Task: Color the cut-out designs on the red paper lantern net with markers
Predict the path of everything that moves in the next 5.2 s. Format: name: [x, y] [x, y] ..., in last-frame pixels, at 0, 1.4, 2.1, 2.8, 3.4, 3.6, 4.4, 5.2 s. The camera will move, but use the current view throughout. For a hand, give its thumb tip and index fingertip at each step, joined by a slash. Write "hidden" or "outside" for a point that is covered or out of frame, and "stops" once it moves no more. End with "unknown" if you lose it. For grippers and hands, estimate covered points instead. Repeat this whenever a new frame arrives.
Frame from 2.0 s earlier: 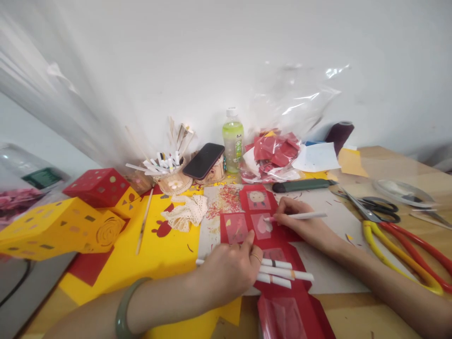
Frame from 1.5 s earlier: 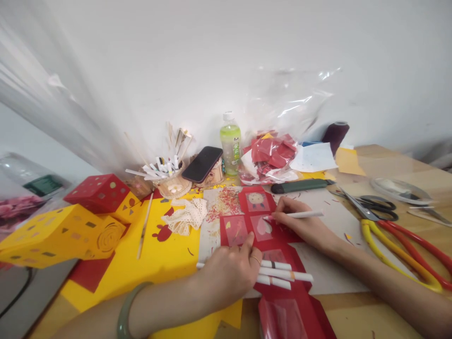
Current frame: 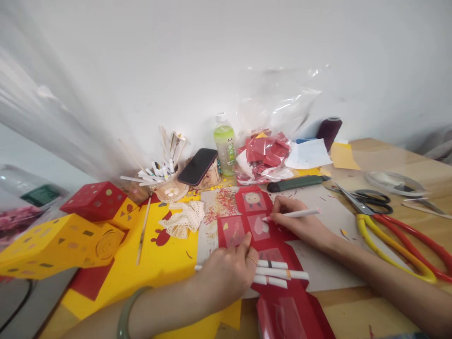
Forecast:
left hand: [245, 262]/[250, 251] [246, 263]/[251, 251] [247, 263]/[251, 250] [246, 262]/[251, 250] [246, 262]/[251, 251] [249, 264]/[251, 249] [253, 268]/[251, 249] [245, 262]/[250, 252]
right hand: [269, 214]/[280, 219] [276, 221]/[288, 223] [274, 220]/[285, 223] [276, 220]/[287, 223] [275, 220]/[286, 223] [275, 218]/[286, 222] stops

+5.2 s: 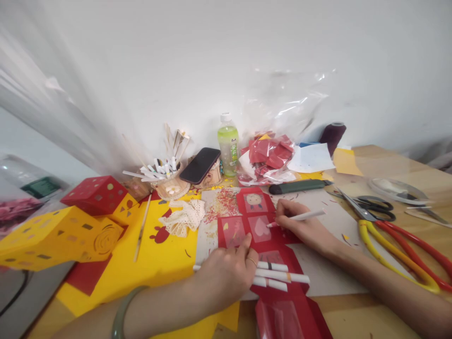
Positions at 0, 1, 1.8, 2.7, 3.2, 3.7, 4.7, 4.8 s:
right hand: [276, 217]/[286, 222] [268, 215]/[277, 222] [266, 221]/[276, 226] [266, 224]/[277, 229] [269, 221]/[281, 226] [269, 216]/[279, 223] [278, 217]/[287, 221] [277, 217]/[287, 221]

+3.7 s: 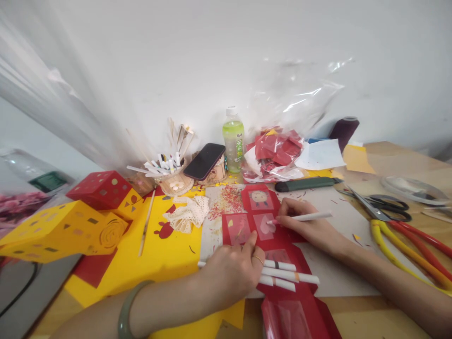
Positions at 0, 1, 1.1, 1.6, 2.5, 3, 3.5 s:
white marker with pink tip: [301, 218] [307, 215] [307, 216] [307, 217] [304, 216] [393, 195] [310, 202]
bunch of white markers: [268, 273] [268, 274] [268, 274] [269, 274] [268, 274] [265, 263] [220, 211]
left hand: [253, 262]/[256, 250] [251, 260]/[256, 248] [252, 261]/[256, 249] [251, 261]/[256, 250] [250, 261]/[256, 249] [257, 273]/[259, 244] [237, 212]/[235, 212]
right hand: [276, 214]/[287, 221] [286, 216]/[295, 220] [285, 215]/[295, 220] [286, 217]/[295, 222] [280, 214]/[289, 220] [360, 172]/[333, 185] [295, 204]/[293, 199]

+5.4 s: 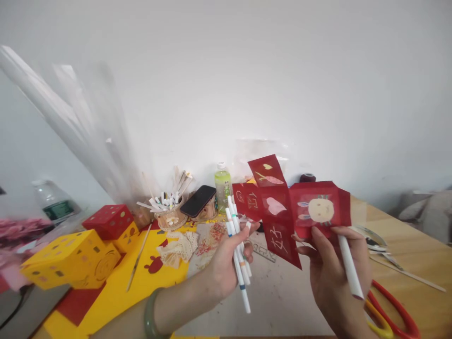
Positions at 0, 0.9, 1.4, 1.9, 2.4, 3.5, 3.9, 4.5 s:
red paper lantern net: [275, 207] [258, 254] [251, 254] stops
white marker with pink tip: [349, 264] [376, 286] [271, 243] [272, 248] [269, 250] stops
bunch of white markers: [237, 247] [233, 234] [230, 238] stops
left hand: [250, 225]/[248, 225] [239, 244]/[239, 242] [235, 249]/[235, 249] [235, 249]/[233, 250] stops
right hand: [312, 228]/[331, 230] [330, 259]/[320, 278] [255, 244]/[261, 245] [255, 246]/[261, 251] [252, 247]/[260, 252] stops

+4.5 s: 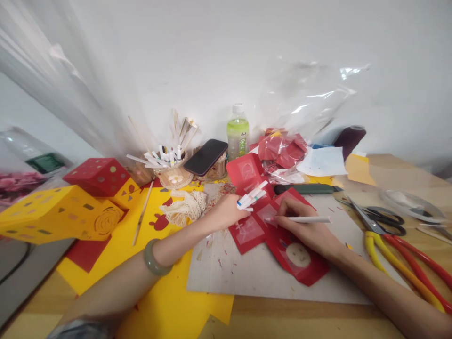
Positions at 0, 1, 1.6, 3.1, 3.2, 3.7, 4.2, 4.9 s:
white marker with pink tip: [300, 219] [298, 221] [306, 216] [400, 204] [386, 196] [340, 211] [324, 216] [315, 213]
bunch of white markers: [246, 201] [246, 201] [246, 200] [227, 178] [221, 170] [249, 203] [256, 213] [255, 209]
white marker with green tip: hidden hidden hidden [238, 170] [233, 163] [262, 197] [268, 211] [261, 209]
left hand: [249, 213]/[246, 214] [250, 213]/[246, 214] [251, 213]/[247, 214] [240, 187]/[232, 187] [239, 180]/[232, 177] [276, 216]/[258, 221] [281, 227]/[267, 232] [281, 219]/[271, 219]
right hand: [274, 216]/[285, 221] [275, 216]/[286, 222] [281, 214]/[291, 218] [344, 180]/[357, 189] [352, 181]/[352, 184] [327, 195]/[337, 210] [307, 199]/[311, 220] [298, 194]/[299, 216]

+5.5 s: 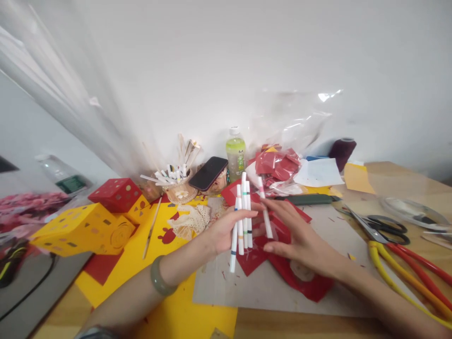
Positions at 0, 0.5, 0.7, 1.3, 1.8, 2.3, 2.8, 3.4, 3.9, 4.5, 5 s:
white marker with pink tip: [265, 209] [260, 231] [262, 232] hidden hidden hidden hidden hidden hidden hidden hidden
bunch of white markers: [242, 220] [252, 233] [256, 233] [242, 219] [241, 199] [256, 213] [236, 216] stops
white marker with green tip: [249, 214] [260, 232] [267, 235] [306, 194] [291, 204] [296, 212] [300, 213] [294, 209] [303, 219] stops
left hand: [257, 215]/[261, 210] [277, 239]/[277, 232] [285, 251]/[277, 245] [263, 226]/[252, 224] [256, 210]/[249, 202] [259, 220]/[252, 228] [251, 217]/[245, 224] [250, 219]/[247, 226] [247, 220]/[247, 228] stops
right hand: [266, 241]/[260, 201] [268, 222]/[272, 222] [267, 221]/[280, 237] [310, 189]/[315, 201] [279, 199]/[286, 209] [290, 200]/[285, 212] [291, 192]/[287, 212] [275, 209]/[284, 218] [277, 219]/[288, 226] stops

